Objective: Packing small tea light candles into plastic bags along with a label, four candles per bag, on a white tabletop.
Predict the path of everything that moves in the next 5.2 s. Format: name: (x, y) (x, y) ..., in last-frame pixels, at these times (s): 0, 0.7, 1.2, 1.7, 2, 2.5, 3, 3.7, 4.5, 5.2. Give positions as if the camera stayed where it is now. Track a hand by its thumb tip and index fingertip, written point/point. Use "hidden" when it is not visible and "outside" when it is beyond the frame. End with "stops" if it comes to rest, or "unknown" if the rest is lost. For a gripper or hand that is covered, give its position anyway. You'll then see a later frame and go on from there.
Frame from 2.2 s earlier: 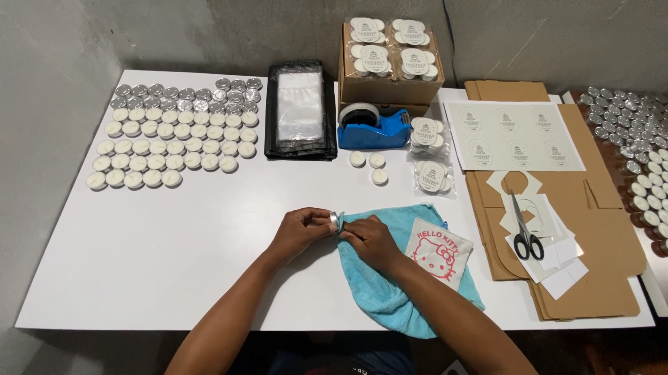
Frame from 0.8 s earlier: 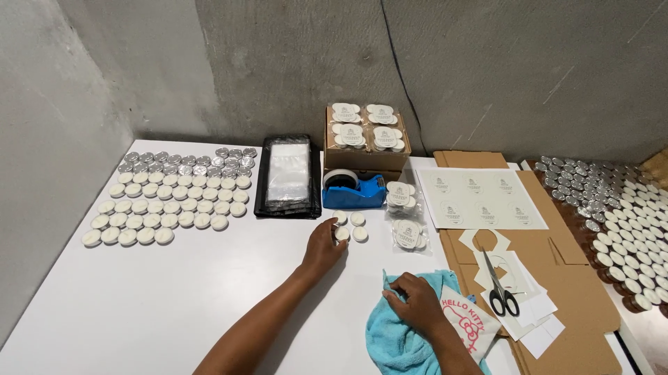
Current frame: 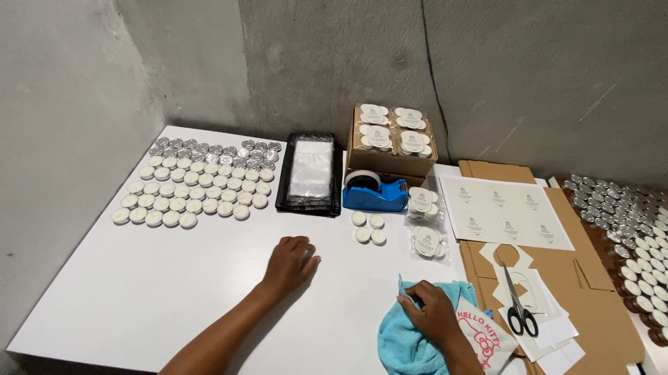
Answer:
white tea light candle: (378, 236) (378, 236) (378, 236) (378, 236) (378, 236) (378, 236) (378, 236) (378, 236) (378, 237) (365, 248)
clear plastic bag: (311, 169) (311, 169) (311, 169) (312, 171) (309, 186) (293, 248) (312, 276) (324, 298) (311, 280) (312, 280)
left hand: (317, 258)/(312, 248) (276, 256)/(277, 249) (293, 210)/(301, 186) (292, 206)/(297, 207) (291, 213)/(292, 211) (274, 276)/(277, 285) (330, 294)/(324, 300) (324, 273)/(326, 268) (306, 259)/(308, 255) (309, 258)/(308, 255)
right hand: (398, 299)/(405, 298) (397, 298)/(403, 295) (397, 298)/(403, 295) (398, 297)/(403, 296) (397, 297)/(404, 293) (396, 296)/(402, 294) (353, 273)/(358, 293) (345, 276)/(340, 277) (378, 247)/(386, 232) (364, 257)/(371, 239)

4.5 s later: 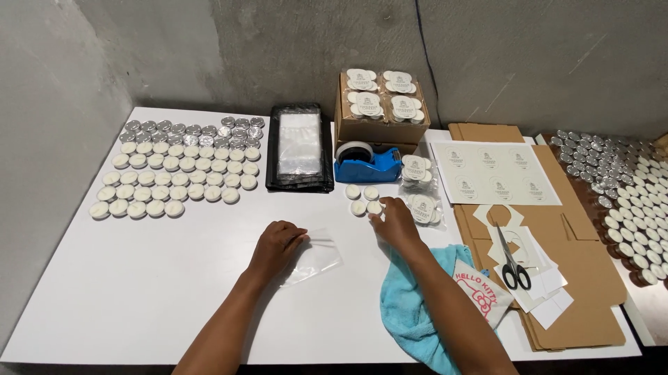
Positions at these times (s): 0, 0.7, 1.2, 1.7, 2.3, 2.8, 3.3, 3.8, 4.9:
white tea light candle: (358, 207) (358, 207) (358, 207) (358, 207) (355, 206) (335, 237) (329, 240) (321, 243) (321, 243)
white tea light candle: (374, 208) (362, 219) (339, 244) (323, 259) stops
white tea light candle: (372, 193) (372, 193) (372, 193) (372, 193) (372, 193) (372, 193) (372, 193) (372, 193) (353, 236)
left hand: (304, 236)/(305, 232) (307, 235)/(305, 232) (309, 238)/(309, 234) (308, 238)/(309, 235) (308, 238)/(308, 235) (307, 236)/(307, 235) (308, 238)/(308, 235) (311, 238)/(311, 235) (296, 271)/(289, 248)
right hand: (375, 218)/(382, 202) (362, 229)/(368, 210) (345, 255)/(339, 235) (348, 252)/(339, 238) (353, 215)/(364, 203) (341, 248)/(338, 230) (340, 249)/(333, 230) (369, 205)/(381, 191) (355, 247)/(354, 226)

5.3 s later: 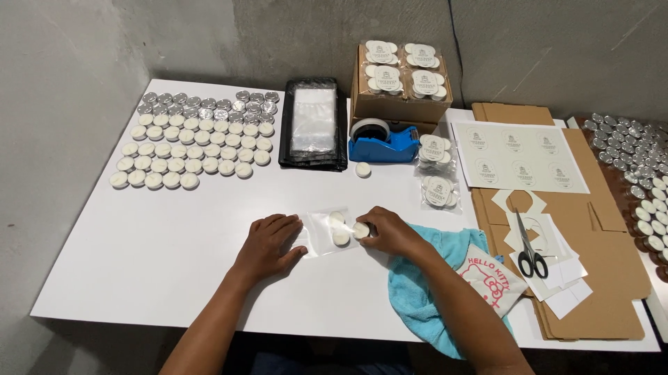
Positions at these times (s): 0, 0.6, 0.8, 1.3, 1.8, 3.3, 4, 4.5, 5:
white tea light candle: (340, 237) (340, 237) (340, 237) (340, 237) (340, 237) (340, 237) (306, 234) (301, 237) (321, 252)
white tea light candle: (361, 230) (349, 239) (348, 239) (348, 239) (348, 239) (336, 235) (322, 237) (317, 239) (309, 242)
white tea light candle: (363, 169) (363, 169) (363, 169) (363, 173) (359, 223) (333, 218) (319, 220) (315, 222) (311, 225)
left hand: (305, 248)/(301, 225) (305, 247)/(301, 226) (303, 247)/(301, 226) (303, 246)/(300, 225) (304, 247)/(300, 225) (317, 249)/(310, 213) (327, 251)/(318, 213) stops
right hand: (364, 241)/(360, 220) (363, 245)/(356, 215) (369, 211)/(366, 198) (357, 180)/(371, 172) (362, 235)/(362, 218) (349, 240)/(349, 199) (335, 238)/(340, 184) (333, 243)/(336, 184) (321, 241)/(325, 187)

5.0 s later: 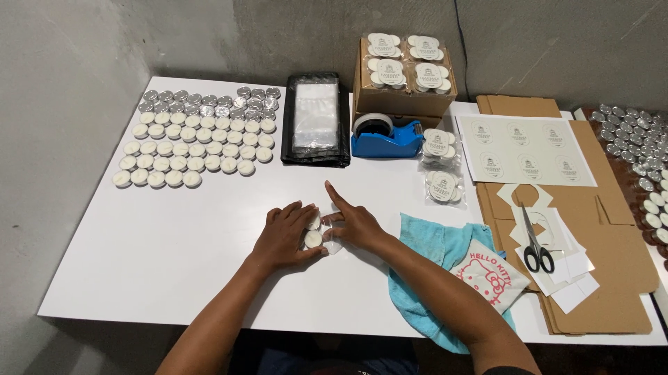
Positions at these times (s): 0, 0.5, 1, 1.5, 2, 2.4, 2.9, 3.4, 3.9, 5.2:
white tea light candle: (322, 249) (339, 260) (356, 272) (349, 279) (349, 279) (349, 279) (349, 279) (349, 279) (349, 279) hidden
white tea light candle: (313, 239) (316, 239) (352, 252) (351, 256) (351, 256) (351, 256) (351, 256) hidden hidden hidden
white tea light candle: (314, 222) (315, 226) (323, 240) (331, 256) (331, 256) (331, 256) (331, 256) hidden hidden hidden
clear plastic bag: (319, 233) (326, 230) (346, 252) (344, 257) (343, 258) (341, 259) (340, 263) (336, 265) (337, 266) (350, 225)
round printed paper label: (443, 185) (443, 185) (451, 187) (437, 194) (343, 212) (341, 237) (337, 249) (335, 262) (336, 267) (350, 231)
left hand: (326, 249)/(316, 211) (331, 240)/(311, 210) (338, 236)/(323, 220) (321, 224)/(329, 224) (321, 223)/(324, 225) (322, 223)/(322, 226) (322, 225)/(324, 227) (322, 227)/(324, 229) (323, 227)/(326, 224) (327, 211)/(326, 214)
right hand: (325, 238)/(328, 183) (420, 192)/(423, 187) (445, 195)/(471, 186) (443, 186)/(441, 182) (348, 196)/(348, 194) (343, 217)/(347, 218) (343, 230)/(344, 230) (340, 227)/(340, 239) (339, 231)/(338, 232) (376, 211)/(375, 206)

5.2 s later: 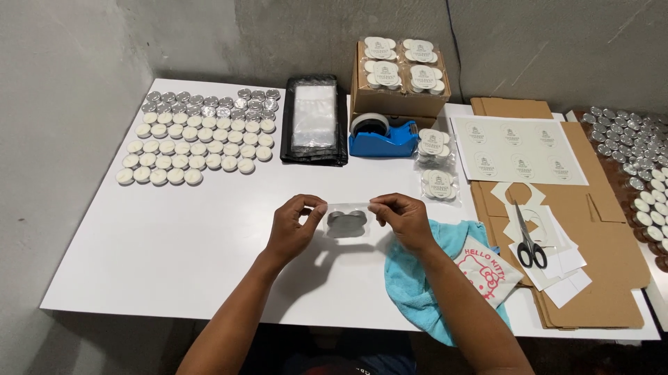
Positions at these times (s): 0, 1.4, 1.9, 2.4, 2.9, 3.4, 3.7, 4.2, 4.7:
clear plastic bag: (347, 220) (348, 237) (352, 236) (359, 232) (351, 235) stops
left hand: (324, 206)/(324, 210) (329, 244)/(324, 254) (339, 261)/(343, 241) (336, 236)/(342, 229) (337, 260)/(339, 243) (338, 252)/(339, 246) stops
right hand: (372, 207)/(371, 202) (370, 246)/(361, 239) (373, 244)/(363, 236) (373, 249)/(366, 225) (372, 246)/(366, 243) (421, 139)/(418, 135) (409, 126)/(405, 126) (413, 130)/(408, 132) (422, 130)/(416, 134)

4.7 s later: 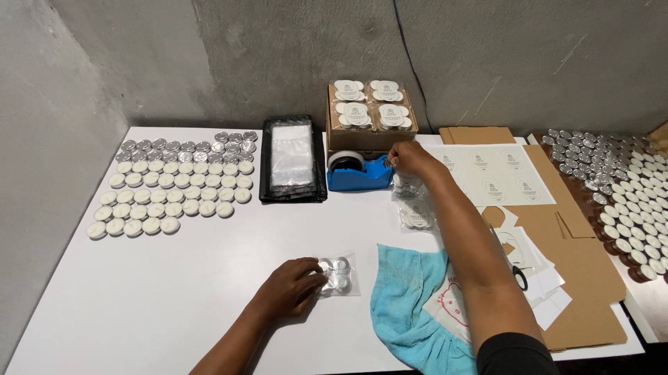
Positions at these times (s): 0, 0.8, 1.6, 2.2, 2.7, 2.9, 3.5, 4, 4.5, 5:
clear plastic bag: (336, 275) (334, 273) (329, 275) (329, 275) (332, 268) (330, 263) (332, 265) (351, 250) (414, 210) (414, 210)
round printed paper label: hidden hidden hidden hidden hidden (329, 265) (331, 263) (350, 245) (413, 208) (413, 209)
left hand: (318, 287)/(324, 282) (319, 286)/(321, 283) (319, 287)/(321, 281) (324, 300)/(320, 280) (315, 268)/(318, 265) (312, 252)/(318, 259) (315, 256)/(315, 253) (310, 257)/(312, 248) stops
right hand: (394, 161)/(389, 165) (357, 225)/(353, 220) (332, 268)/(328, 266) (335, 280)/(332, 271) (351, 269)/(334, 260) (348, 263)/(340, 254) (347, 264)/(343, 256) (366, 251)/(365, 244) (428, 213)/(428, 209) (428, 212)/(432, 208)

